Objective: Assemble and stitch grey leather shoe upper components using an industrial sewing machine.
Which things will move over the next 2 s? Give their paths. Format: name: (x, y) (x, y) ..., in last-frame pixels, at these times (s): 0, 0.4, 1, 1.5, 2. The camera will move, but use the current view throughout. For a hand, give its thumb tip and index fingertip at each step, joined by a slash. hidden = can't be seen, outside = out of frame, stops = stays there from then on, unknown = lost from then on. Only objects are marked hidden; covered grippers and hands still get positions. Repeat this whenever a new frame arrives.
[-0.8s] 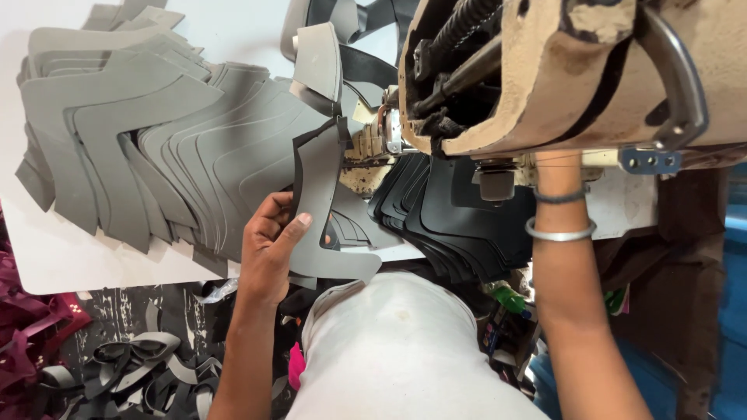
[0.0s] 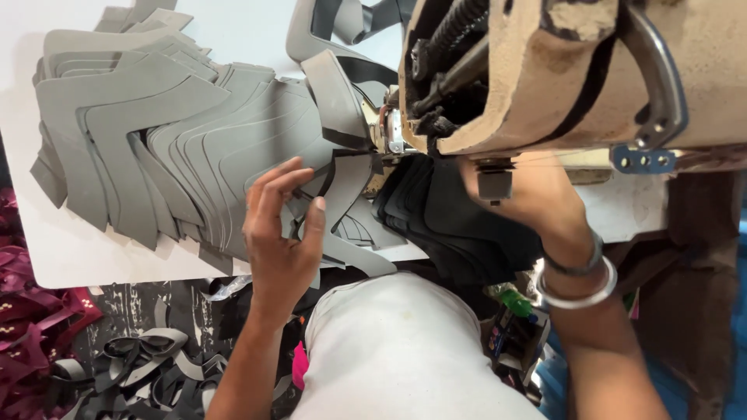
left hand: (318, 200)/(308, 172) (390, 203)/(393, 179) (424, 169)/(416, 182) (502, 253)/(513, 227) (388, 213)/(389, 237)
right hand: (470, 172)/(462, 161) (467, 166)/(467, 162) (486, 194)/(484, 183) (525, 242)/(500, 233) (611, 208)/(624, 195)

